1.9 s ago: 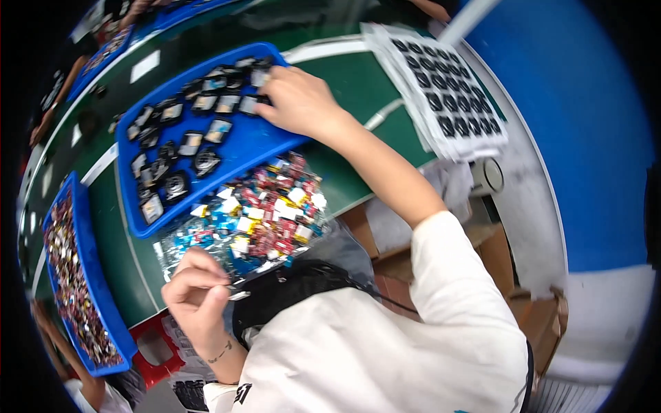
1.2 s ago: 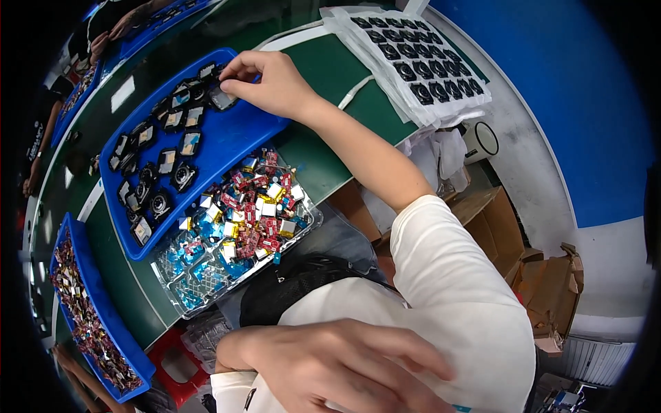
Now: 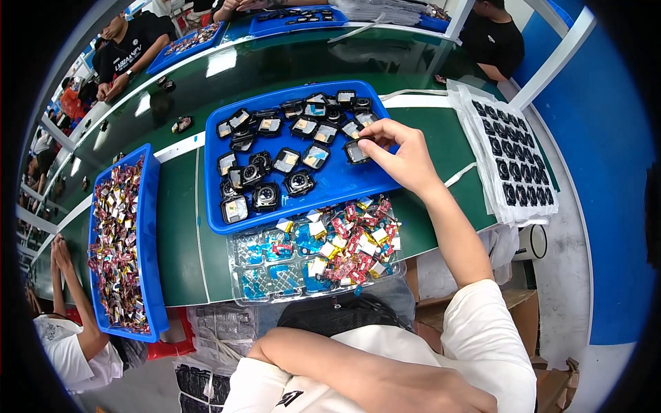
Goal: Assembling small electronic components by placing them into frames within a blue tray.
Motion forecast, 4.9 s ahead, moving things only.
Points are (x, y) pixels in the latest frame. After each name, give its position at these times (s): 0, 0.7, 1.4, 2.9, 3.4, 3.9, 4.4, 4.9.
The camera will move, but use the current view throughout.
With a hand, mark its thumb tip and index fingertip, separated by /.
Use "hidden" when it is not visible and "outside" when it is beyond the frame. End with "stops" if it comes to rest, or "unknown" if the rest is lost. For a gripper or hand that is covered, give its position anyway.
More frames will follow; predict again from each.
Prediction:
black smartwatch case: (357, 152) (356, 156) (350, 162) (329, 249) (329, 254) (337, 246) (349, 248) (357, 252)
red circuit board with battery: hidden hidden (308, 259) (294, 261) (295, 266) (315, 265) (329, 262) (336, 260)
left hand: outside outside (307, 259)/(304, 255) (317, 251)/(313, 247) (323, 254)/(320, 250) (332, 256)/(327, 244) (337, 267)/(331, 257) (340, 266)/(336, 260)
right hand: (363, 144)/(363, 136) (362, 145)/(362, 138) (358, 154)/(357, 145) (334, 252)/(329, 231) (337, 255)/(331, 233) (348, 244)/(345, 230) (354, 242)/(361, 231) (351, 252)/(361, 242)

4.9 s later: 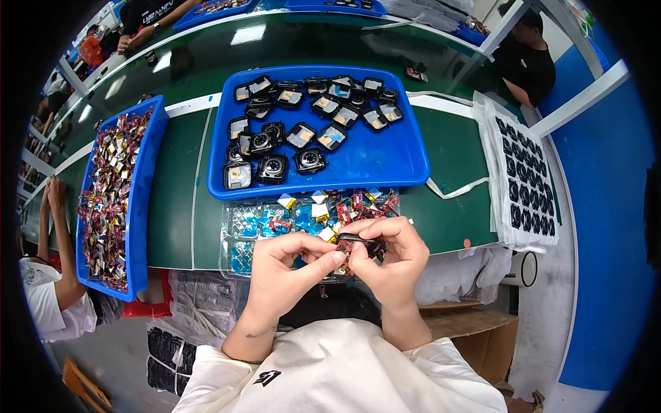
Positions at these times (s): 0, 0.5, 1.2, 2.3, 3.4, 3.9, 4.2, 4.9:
black smartwatch case: (362, 245) (361, 245) (361, 244) (470, 85) (434, 89) stops
red circuit board with battery: (344, 249) (341, 241) (337, 235) hidden (427, 87) stops
red circuit board with battery: hidden hidden hidden hidden hidden (331, 224) (333, 244) (327, 249)
left hand: (339, 255)/(336, 248) (338, 252)/(322, 243) (335, 251)/(328, 240) (296, 243)/(301, 225) (323, 241)/(322, 229) (314, 230)/(309, 214) (327, 251)/(320, 245) (314, 243)/(311, 234)
right hand: (353, 243)/(366, 235) (350, 247)/(363, 235) (349, 247)/(349, 231) (458, 93)/(476, 93) (390, 176)/(396, 170) (342, 228)/(343, 215) (341, 237)/(347, 227) (329, 267)/(337, 247)

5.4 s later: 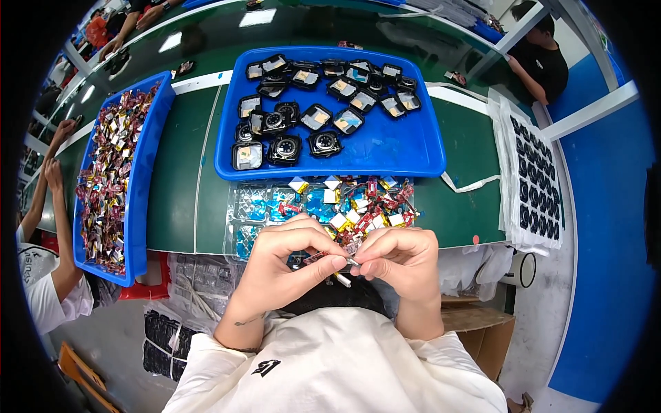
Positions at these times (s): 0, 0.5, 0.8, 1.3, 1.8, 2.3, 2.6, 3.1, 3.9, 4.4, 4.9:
black smartwatch case: (348, 121) (348, 121) (348, 121) (348, 121) (348, 121) (349, 123) (370, 127) (406, 117) (364, 182) (356, 193) (353, 197)
red circuit board with battery: (346, 263) (349, 273) (317, 254) (325, 255) (314, 252) (315, 251) (315, 250) (316, 249) (324, 219) (318, 200) (319, 198)
left hand: (344, 263)/(341, 255) (345, 270)/(343, 264) (334, 254)/(330, 251) (335, 253)/(331, 249) (327, 254)/(325, 250) unknown
right hand: (360, 266)/(361, 260) (366, 264)/(363, 262) (347, 256)/(350, 240) (356, 251)/(356, 244) (377, 210)/(378, 212) (359, 133)/(333, 112) (372, 137)/(361, 111) (402, 113)/(416, 116) (361, 192)/(357, 156) (349, 211)/(350, 162) (344, 213)/(344, 166)

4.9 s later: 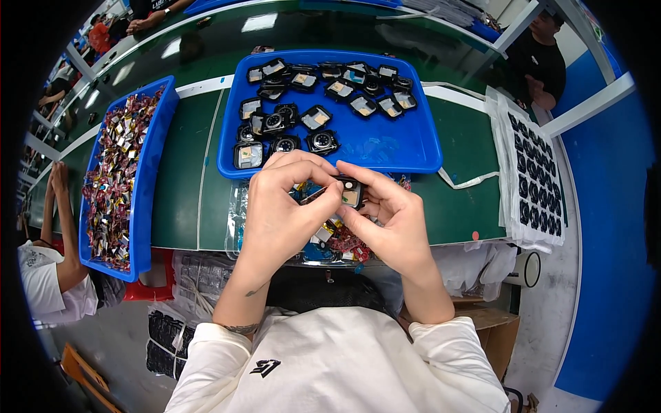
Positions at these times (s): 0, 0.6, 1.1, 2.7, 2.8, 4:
black smartwatch case: (348, 192) (351, 195) (362, 191) (369, 203) (371, 200) (352, 210)
red circuit board with battery: (315, 194) (317, 203) (336, 203) (346, 212) (350, 214) (338, 212)
left hand: (332, 188)/(330, 185) (335, 193)/(331, 192) (340, 209)/(339, 193) (337, 218)/(333, 209) (339, 222)/(336, 213) (333, 219)/(329, 199)
right hand: (340, 208)/(339, 163) (362, 191)/(373, 160) (368, 191)/(365, 176) (361, 199)/(362, 187) (360, 201)/(362, 188) (360, 226)/(345, 212)

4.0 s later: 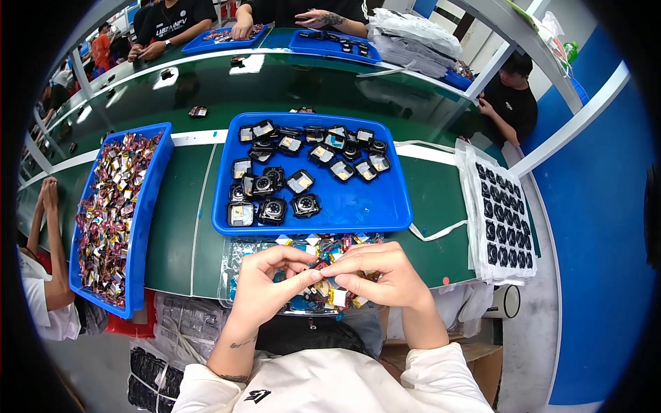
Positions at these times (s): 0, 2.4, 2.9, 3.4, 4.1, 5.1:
black smartwatch case: (336, 271) hidden hidden (409, 145) stops
red circuit board with battery: hidden hidden hidden hidden (277, 261) (319, 284)
left hand: (317, 274)/(313, 257) (220, 227)/(221, 223) (216, 228)/(219, 226) (249, 252)/(243, 249) (269, 262)/(265, 257) (309, 287)/(305, 283)

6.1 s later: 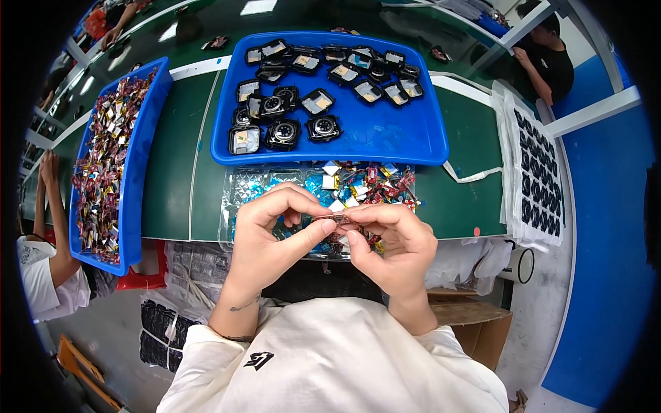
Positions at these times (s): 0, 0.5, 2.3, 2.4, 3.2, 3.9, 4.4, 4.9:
black smartwatch case: (323, 128) (323, 128) (322, 126) (322, 126) (385, 180) (376, 209) (374, 214) (372, 219)
red circuit board with battery: (337, 218) (333, 238) (303, 232) (303, 232) (302, 225) (342, 241) stops
left hand: (332, 229)/(325, 213) (335, 243)/(332, 219) (312, 230)/(313, 230) (312, 230)/(314, 229) (324, 225)/(321, 222) (342, 246)/(338, 246) (336, 250)/(329, 249) (331, 238)/(324, 238)
right hand: (345, 231)/(351, 210) (349, 231)/(356, 221) (326, 143)/(313, 112) (326, 143)/(314, 112) (385, 172)/(391, 163) (377, 203)/(391, 192) (375, 206)/(389, 197) (373, 209)/(381, 197)

